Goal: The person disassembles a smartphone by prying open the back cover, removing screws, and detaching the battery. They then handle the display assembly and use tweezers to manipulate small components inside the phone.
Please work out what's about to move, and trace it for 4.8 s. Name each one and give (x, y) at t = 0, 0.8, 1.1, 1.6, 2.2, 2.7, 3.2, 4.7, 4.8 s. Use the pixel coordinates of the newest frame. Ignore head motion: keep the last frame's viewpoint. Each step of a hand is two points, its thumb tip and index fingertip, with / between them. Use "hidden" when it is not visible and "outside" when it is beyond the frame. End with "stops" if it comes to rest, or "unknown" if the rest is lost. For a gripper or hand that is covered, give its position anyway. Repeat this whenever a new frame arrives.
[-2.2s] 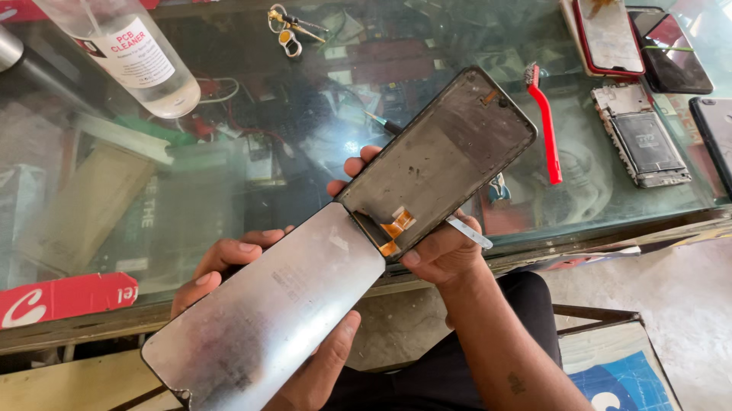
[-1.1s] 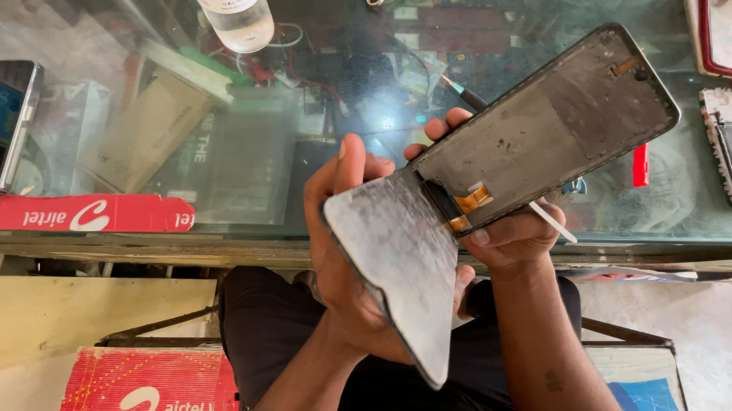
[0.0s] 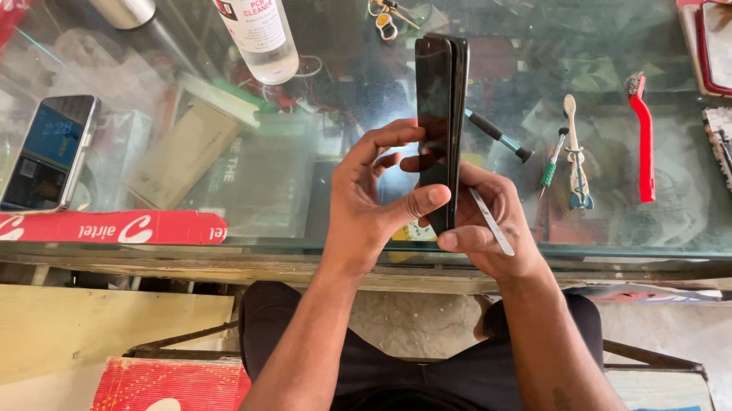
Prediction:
smartphone body with yellow-edged battery: (441, 135) (406, 147) (409, 154) (393, 149) (405, 149) (452, 158) (460, 162) (465, 167) (465, 167)
black Vivo back cover: hidden (405, 147) (405, 154) (388, 149) (399, 149) (450, 156) (457, 160) (457, 152) (459, 153)
metal tweezers: (491, 220) (466, 206) (475, 202) (492, 194) (457, 158) (424, 125) stops
left hand: (450, 195)/(419, 135) (390, 144)/(372, 102) (401, 129)/(387, 105) (376, 120)/(380, 105) (389, 120)/(383, 112) (458, 212)/(459, 190) (438, 230)/(439, 203) (410, 215)/(382, 185) (410, 219)/(387, 183)
right hand: (445, 244)/(423, 167) (418, 196)/(430, 149) (486, 167)/(444, 141) (451, 168)/(441, 149) (432, 163)/(428, 117) (487, 137)/(420, 149) (476, 149)/(437, 139) (440, 192)/(435, 123) (441, 195)/(435, 124)

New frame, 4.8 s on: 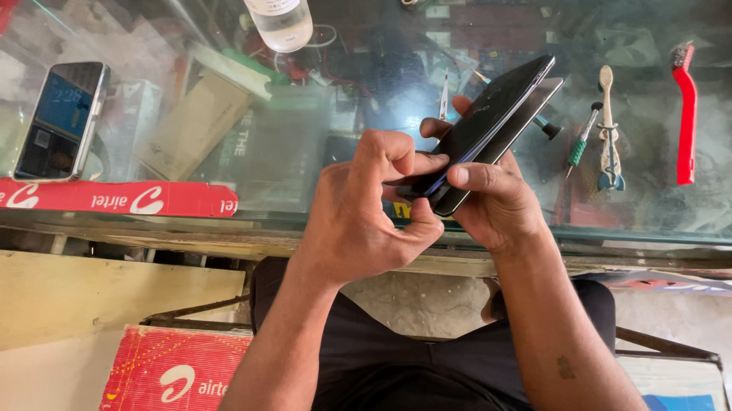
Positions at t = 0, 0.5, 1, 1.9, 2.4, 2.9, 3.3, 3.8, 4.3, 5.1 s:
smartphone body with yellow-edged battery: (486, 143) (497, 138) (492, 142) (458, 130) (452, 139) (446, 143) (447, 141) (431, 144) (430, 148) (426, 148)
black Vivo back cover: (480, 128) (491, 127) (486, 134) (373, 106) (336, 130) (304, 138) stops
left hand: (425, 196)/(403, 157) (425, 176)/(407, 161) (441, 195)/(447, 148) (365, 181)/(318, 127) (345, 189)/(292, 150) (324, 182)/(291, 162) (431, 170)/(417, 128) (422, 169)/(418, 143) (420, 169)/(417, 139) (406, 137)/(413, 120)
right hand: (458, 172)/(455, 97) (462, 181)/(463, 106) (483, 184)/(454, 108) (443, 163)/(453, 114) (445, 162)/(453, 101) (439, 169)/(454, 93) (443, 170)/(458, 106) (515, 124)/(506, 91) (482, 147)/(471, 122) (438, 200)/(463, 118)

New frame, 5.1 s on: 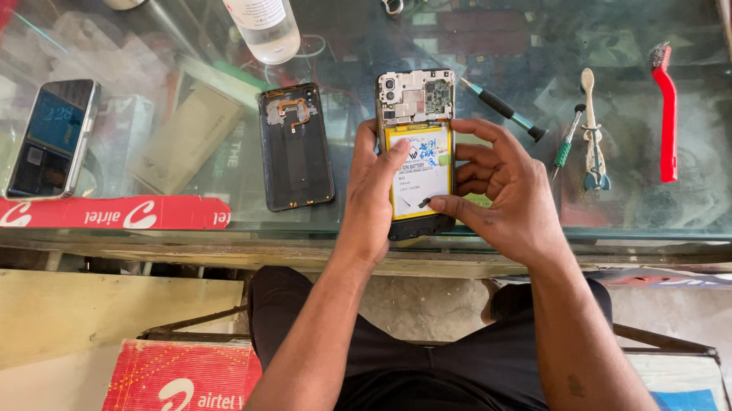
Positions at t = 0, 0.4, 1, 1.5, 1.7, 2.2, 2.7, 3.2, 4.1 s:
smartphone body with yellow-edged battery: (417, 154) (410, 154) (403, 156) (401, 155) (400, 154) (390, 156) (386, 154) (395, 150) (395, 154)
metal tweezers: hidden hidden hidden hidden hidden (430, 112) (442, 161) (575, 182) (544, 166)
left hand: (397, 143)/(403, 126) (369, 126)/(432, 123) (350, 121)/(430, 121) (351, 119)/(431, 122) (349, 117)/(429, 122) (338, 118)/(417, 119) (329, 118)/(410, 115) (343, 114)/(421, 113) (345, 122)/(424, 120)
right hand: (431, 205)/(452, 123) (426, 203)/(453, 144) (529, 119)/(528, 101) (550, 181)/(558, 161) (622, 157)/(628, 138) (579, 150)/(597, 131) (454, 222)/(447, 172) (605, 185)/(603, 176) (506, 157)/(494, 138)

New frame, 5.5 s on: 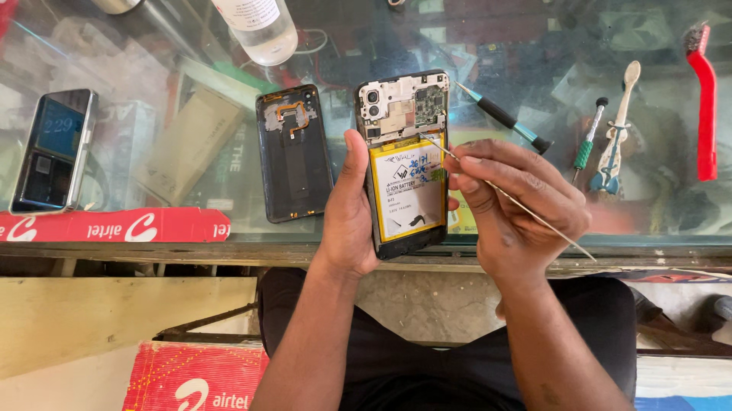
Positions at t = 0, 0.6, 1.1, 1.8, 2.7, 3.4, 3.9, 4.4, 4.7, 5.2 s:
smartphone body with yellow-edged battery: (404, 162) (403, 163) (403, 163) (403, 160) (427, 171) (427, 174) (434, 168) stops
metal tweezers: (511, 198) (514, 199) (564, 179) (484, 186) stops
black and teal screwdriver: (502, 118) (502, 118) (494, 112) (545, 43) (545, 43) (545, 43) (545, 43) (542, 37) (555, 94) (572, 155)
small green and silver screwdriver: (588, 140) (588, 140) (588, 140) (588, 140) (588, 140) (588, 140) (588, 140) (588, 140) (591, 131) (595, 120)
left hand: (343, 136)/(432, 131) (343, 135)/(435, 139) (343, 128)/(436, 123) (344, 126)/(434, 124) (381, 174)/(379, 146) (425, 256)/(405, 204) (436, 239)/(434, 217) (439, 236)/(437, 212) stops
right hand: (463, 171)/(470, 158) (467, 168)/(470, 157) (513, 138)/(521, 121) (444, 242)/(458, 202) (439, 227)/(431, 220) (437, 241)/(433, 215) (511, 207)/(520, 175) (547, 40)/(557, 33) (561, 99)/(565, 100) (596, 131)/(608, 123)

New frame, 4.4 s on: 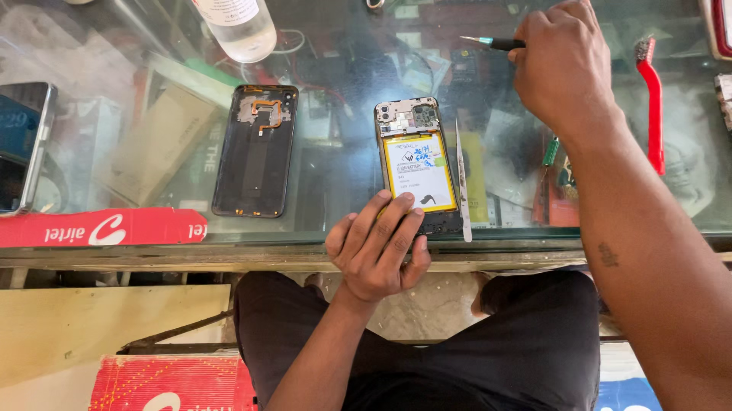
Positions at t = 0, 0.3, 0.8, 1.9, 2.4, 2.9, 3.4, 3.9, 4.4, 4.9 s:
black and teal screwdriver: (511, 45) (525, 97) (543, 153) stops
small green and silver screwdriver: (551, 151) (556, 137) (562, 121) (465, 80) (463, 80) (444, 87) (438, 86) (451, 86) (445, 87) (451, 89)
right hand: (515, 48)/(524, 42) (530, 102)/(534, 103) (562, 133)/(572, 125) (470, 79)/(491, 35) (471, 80)/(488, 35) (452, 93)/(471, 36) (437, 108)/(458, 43) (447, 106)/(490, 40) (445, 107)/(484, 46) (462, 109)/(495, 56)

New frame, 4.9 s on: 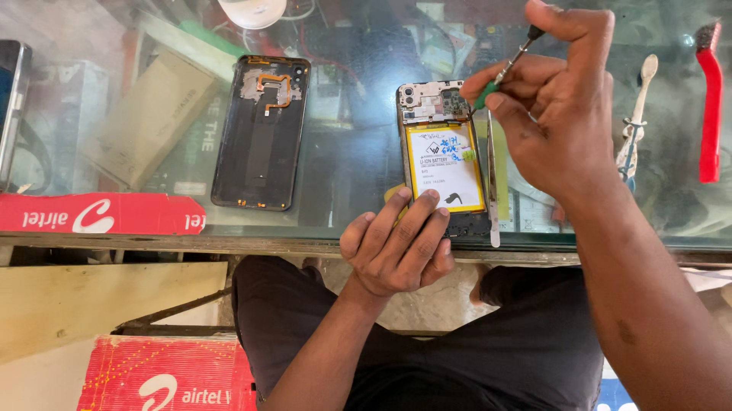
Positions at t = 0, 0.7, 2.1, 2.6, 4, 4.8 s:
small green and silver screwdriver: (501, 73) (489, 103) (471, 92) hidden (458, 72) hidden
right hand: (490, 94)/(538, 35) (483, 95)/(517, 87) (476, 101)/(487, 79) (473, 96)/(476, 86) (466, 85)/(473, 70) (443, 89)/(455, 50)

